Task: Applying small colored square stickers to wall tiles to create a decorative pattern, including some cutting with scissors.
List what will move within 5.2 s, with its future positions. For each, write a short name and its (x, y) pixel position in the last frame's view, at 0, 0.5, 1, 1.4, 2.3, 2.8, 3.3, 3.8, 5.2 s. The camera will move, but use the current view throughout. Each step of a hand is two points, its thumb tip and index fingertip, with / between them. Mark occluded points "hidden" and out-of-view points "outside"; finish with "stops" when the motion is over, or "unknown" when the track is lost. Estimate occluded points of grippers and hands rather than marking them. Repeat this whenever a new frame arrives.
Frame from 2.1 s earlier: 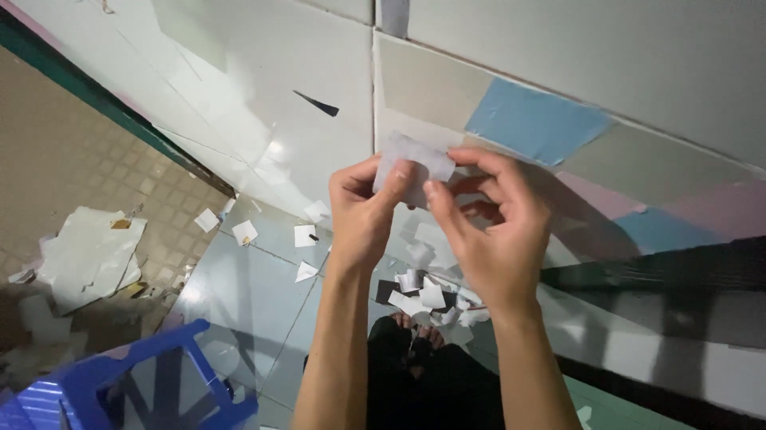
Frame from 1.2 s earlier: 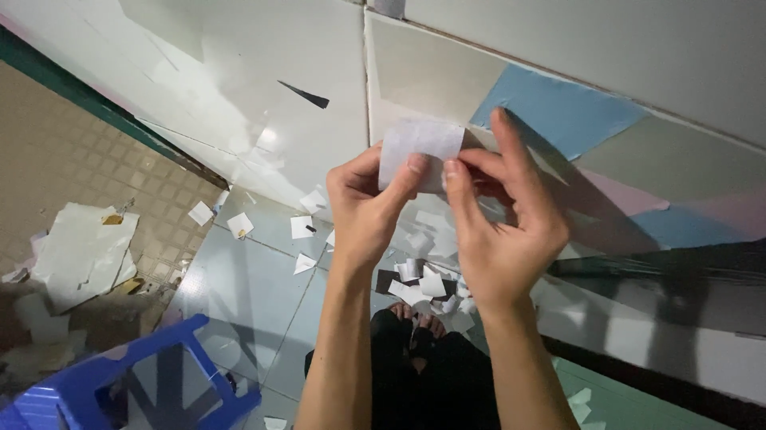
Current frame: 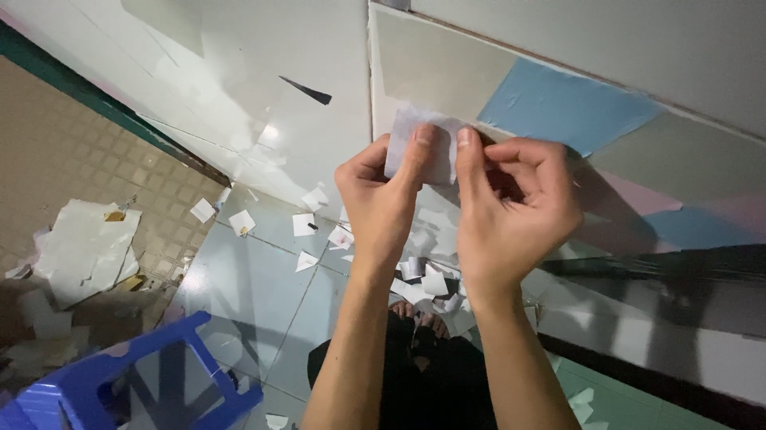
lavender-gray square sticker: (427, 146) (425, 144) (429, 137) (430, 132) (431, 140) (427, 140) (430, 147) (390, 127) (420, 137)
white sticker backing paper: hidden hidden hidden hidden (416, 200) (414, 212) (415, 210) (406, 231) hidden
left hand: (424, 136)/(431, 161) (425, 124)/(421, 177) (425, 123)/(405, 184) (423, 130)/(409, 167) (417, 137)/(402, 134) (413, 154)/(390, 142) (432, 128)/(416, 129) (414, 125)/(381, 113) (437, 151)/(397, 130)
right hand: (469, 136)/(487, 156) (467, 131)/(486, 162) (439, 190)/(458, 181) (448, 192)/(461, 177) (443, 191)/(459, 174) (444, 163)/(443, 162) (430, 195)/(433, 186) (417, 246)/(420, 210) (461, 207)/(462, 182)

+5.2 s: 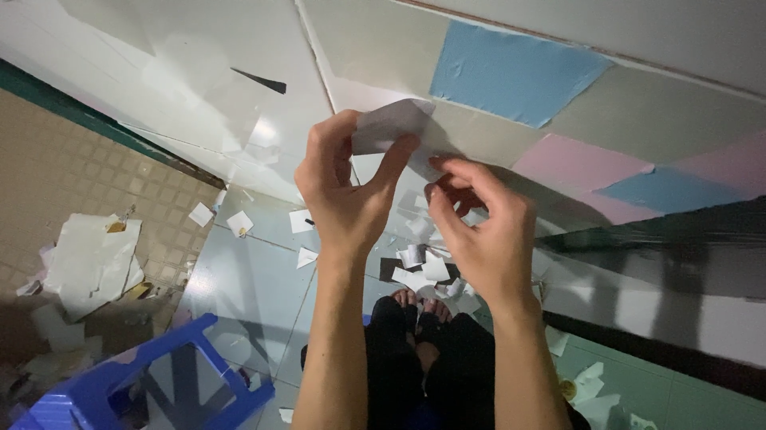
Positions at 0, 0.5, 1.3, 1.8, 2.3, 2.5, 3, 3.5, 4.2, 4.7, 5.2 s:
lavender-gray square sticker: (390, 125) (389, 127) (389, 121) (389, 120) (392, 101) (399, 99) (392, 102) (388, 105) (390, 106) (387, 131) (400, 135)
left hand: (410, 138)/(365, 119) (410, 132)/(362, 119) (416, 130)/(361, 106) (414, 123)/(365, 112) (421, 113)/(360, 112) (423, 114)/(367, 102) (418, 116)/(350, 95) (412, 110)/(361, 91) (391, 108)/(392, 106) (374, 139)/(369, 141) (413, 152)/(382, 88)
right hand: (439, 193)/(438, 168) (432, 188)/(436, 144) (418, 190)/(422, 117) (418, 190)/(423, 116) (417, 195)/(425, 113) (419, 191)/(424, 113) (427, 193)/(435, 117) (421, 191)/(433, 125) (425, 189)/(433, 129) (426, 185)/(440, 126) (419, 167)/(432, 166)

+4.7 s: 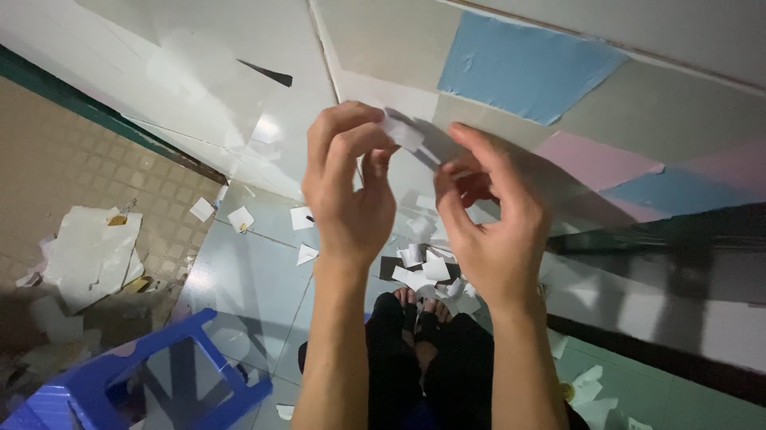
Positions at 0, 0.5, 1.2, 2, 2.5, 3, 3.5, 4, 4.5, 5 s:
lavender-gray square sticker: (403, 131) (415, 134) (426, 132) (429, 131) (427, 128) (428, 122) (422, 114) (419, 109) stops
left hand: (389, 139)/(385, 141) (428, 153)/(401, 88) (415, 125)/(397, 121) (415, 122)/(402, 119) (411, 116)/(402, 116) (412, 110)/(398, 110) (407, 106)/(382, 118) (397, 118)/(369, 117) (406, 128)/(363, 119) (409, 129)/(369, 127)
right hand: (439, 187)/(456, 128) (434, 168)/(446, 168) (451, 133)/(450, 130) (451, 126)/(450, 126) (449, 119)/(442, 132) (450, 115)/(446, 128) (435, 134)/(443, 129) (423, 145)/(438, 145) (432, 180)/(442, 169) (434, 140)/(442, 179)

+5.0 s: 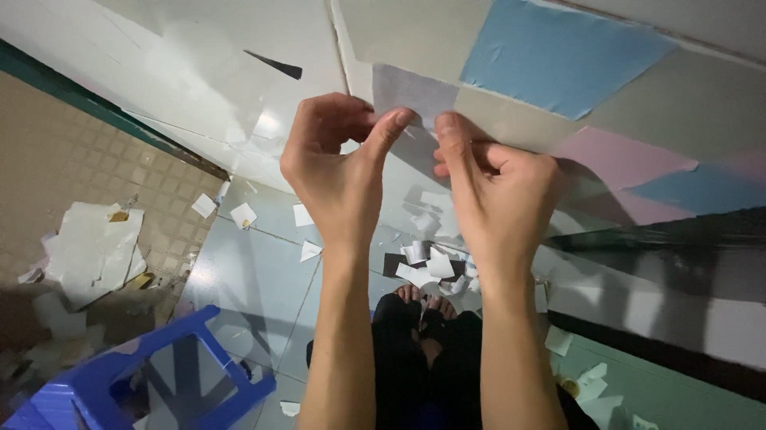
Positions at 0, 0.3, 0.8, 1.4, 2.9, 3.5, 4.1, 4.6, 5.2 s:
left hand: (411, 112)/(368, 111) (389, 114)/(360, 114) (433, 114)/(403, 131) (340, 160)/(338, 173) outside outside (426, 193)/(385, 150) (386, 210)/(327, 198) (379, 206)/(321, 201)
right hand: (437, 123)/(445, 166) (433, 132)/(446, 164) (454, 208)/(460, 211) (402, 240)/(405, 240) (463, 274)/(462, 267) (479, 280)/(482, 272) (539, 222)/(556, 209) unknown

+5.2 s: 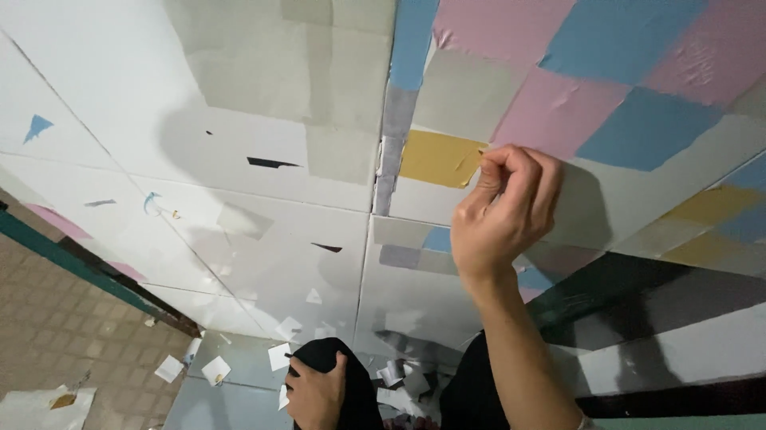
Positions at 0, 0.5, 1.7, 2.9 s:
yellow square sticker: (440, 159) (440, 159) (418, 160) (243, 232)
right hand: (491, 159)/(493, 157) (468, 182)/(477, 177) (418, 203)/(460, 184) (254, 242)/(289, 210)

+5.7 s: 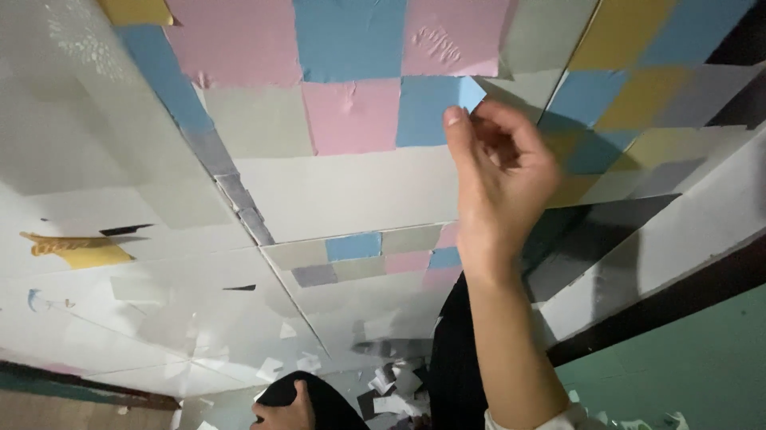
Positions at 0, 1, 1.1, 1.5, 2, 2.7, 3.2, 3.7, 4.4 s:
light blue square sticker: (438, 110) (420, 109) (421, 108) (413, 112) (420, 140) (443, 295) (446, 285) stops
left hand: (295, 380)/(260, 406) (305, 377)/(269, 405) (304, 376)/(267, 405) (304, 376)/(269, 406) (304, 374)/(265, 402) (424, 325)/(404, 300) (433, 277)/(425, 276) (431, 273)/(423, 279) (439, 269)/(418, 283)
right hand: (452, 120)/(465, 113) (439, 145)/(452, 143) (442, 143)/(455, 141) (434, 154)/(449, 151) (442, 184)/(458, 177) (462, 291)/(468, 284) (467, 272)/(466, 272) (464, 269)/(465, 268) (454, 266)/(461, 268)

